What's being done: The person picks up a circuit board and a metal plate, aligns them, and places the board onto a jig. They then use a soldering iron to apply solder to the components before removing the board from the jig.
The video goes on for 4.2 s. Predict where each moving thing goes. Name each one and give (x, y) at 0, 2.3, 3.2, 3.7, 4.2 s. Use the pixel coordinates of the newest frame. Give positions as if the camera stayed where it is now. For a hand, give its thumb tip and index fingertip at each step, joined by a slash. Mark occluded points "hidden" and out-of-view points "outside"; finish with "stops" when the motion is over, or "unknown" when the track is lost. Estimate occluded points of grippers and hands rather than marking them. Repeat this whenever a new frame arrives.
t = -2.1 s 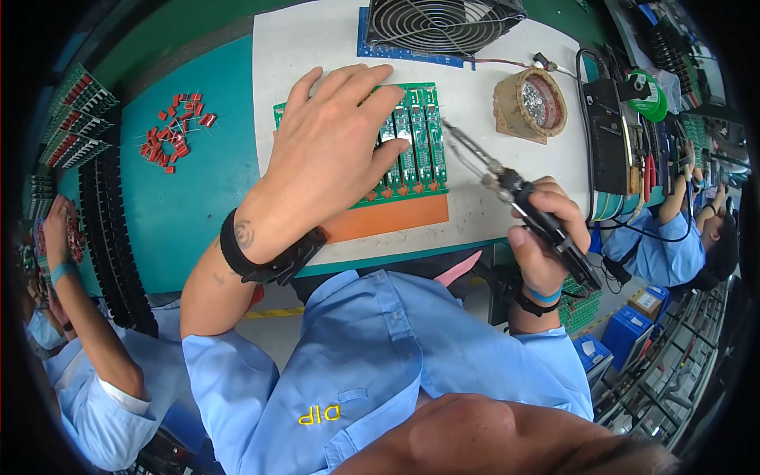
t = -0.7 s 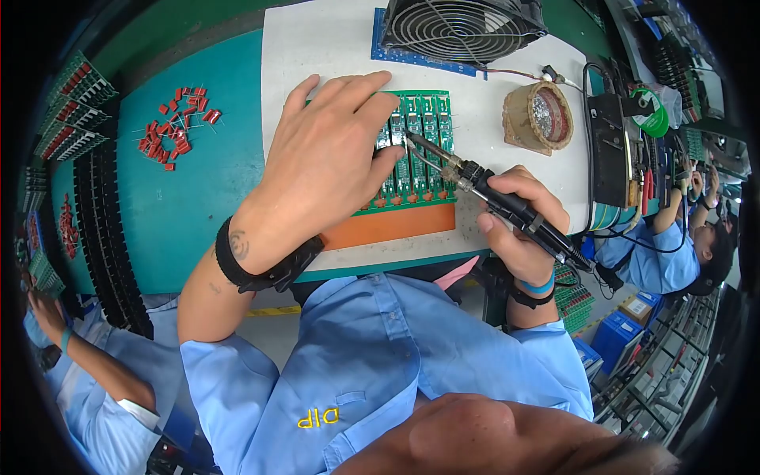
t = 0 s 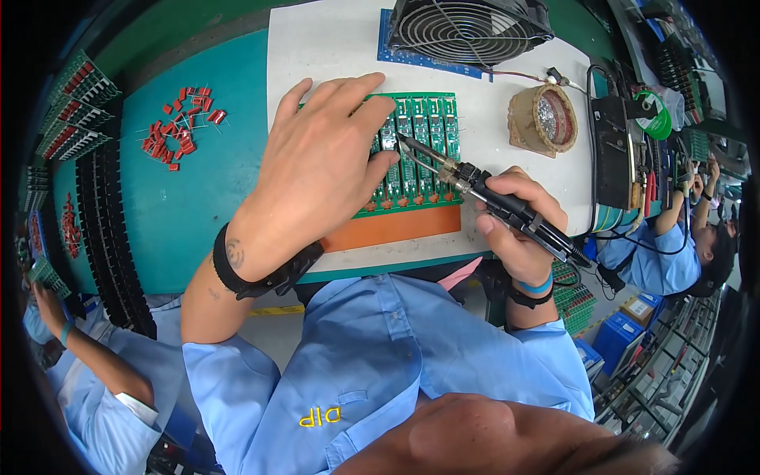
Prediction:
black soldering iron with solder feeder: (490, 195) (478, 192) (472, 194) (467, 190) (465, 190)
right hand: (474, 220)/(485, 182) (462, 217)/(470, 179) (456, 222)/(464, 180) (452, 216)/(458, 176) (451, 215)/(458, 175)

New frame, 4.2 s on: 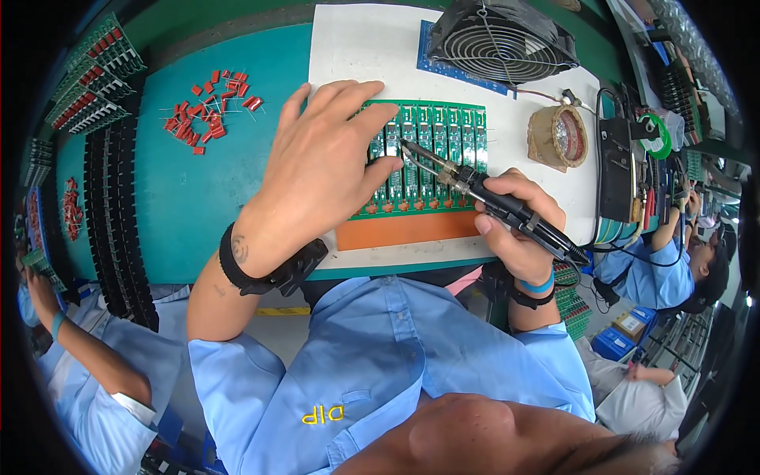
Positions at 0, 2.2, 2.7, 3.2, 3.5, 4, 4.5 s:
black soldering iron with solder feeder: (490, 196) (478, 195) (495, 203) (474, 197) (472, 195) stops
right hand: (476, 219)/(485, 181) (465, 218)/(470, 180) (478, 227)/(489, 189) (462, 222)/(467, 182) unknown

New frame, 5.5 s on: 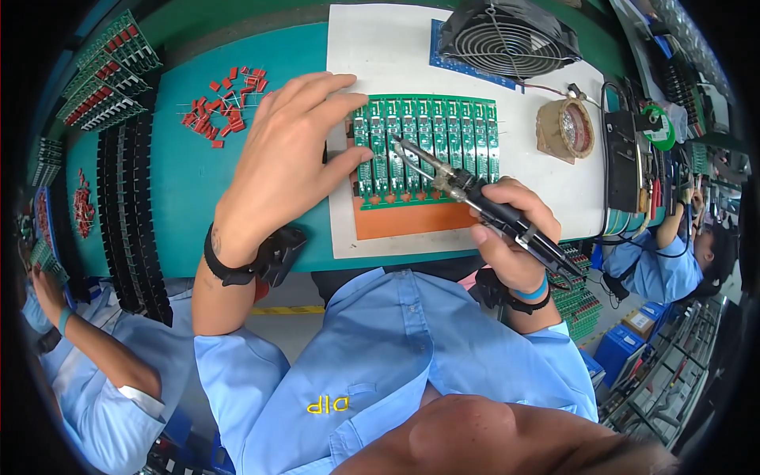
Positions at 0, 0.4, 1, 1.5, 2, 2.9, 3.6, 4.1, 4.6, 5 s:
green circuit board panel with orange backing plate: (425, 162) (426, 162) (427, 162) (431, 165) (411, 155) (409, 153) (395, 153) (395, 152) (394, 151) (400, 149)
black soldering iron with solder feeder: (484, 202) (466, 187) (468, 183) (488, 194) (577, 196) (564, 211) (540, 224) (538, 222) (552, 224) (585, 195)
left hand: (352, 151)/(358, 100) (356, 156)/(359, 104) (359, 156)/(361, 105) (360, 155)/(361, 109) (338, 147)/(343, 97) (414, 276)/(430, 244) (441, 176)/(476, 148) unknown
right hand: (473, 229)/(486, 186) (453, 215)/(459, 173) (455, 211)/(460, 169) (477, 223)/(486, 182) (561, 195)/(583, 176) (545, 225)/(565, 195) (525, 242)/(538, 214) (524, 242)/(538, 212) (534, 242)/(548, 212) (560, 211)/(584, 187)

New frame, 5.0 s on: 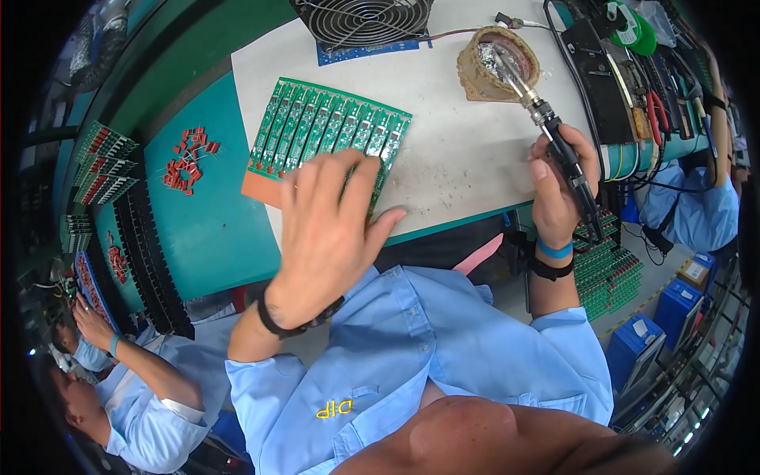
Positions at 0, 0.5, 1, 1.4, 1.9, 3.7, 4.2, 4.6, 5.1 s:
green circuit board panel with orange backing plate: (325, 152) (311, 143) (311, 145) hidden hidden (313, 148) stops
black soldering iron with solder feeder: (556, 137) (508, 174) (464, 205) (467, 202) hidden (459, 184) (459, 169) (458, 169) (528, 151)
left hand: (377, 206)/(375, 161) (334, 216)/(338, 190) (325, 217)/(317, 191) unknown
right hand: (528, 164)/(553, 127) (495, 213)/(511, 157) (458, 239)/(460, 193) (458, 237)/(461, 191) unknown

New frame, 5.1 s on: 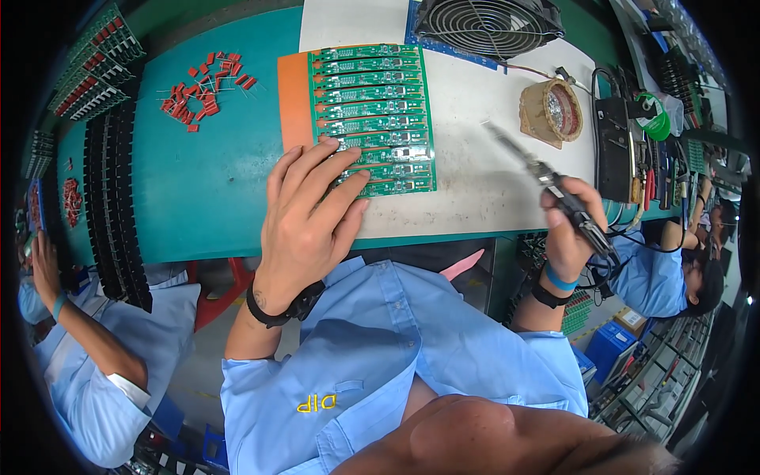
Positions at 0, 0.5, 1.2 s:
black soldering iron with solder feeder: (557, 190) (519, 184) (502, 176)
right hand: (542, 207)/(560, 175) (511, 209)/(525, 168) (489, 207)/(497, 168)

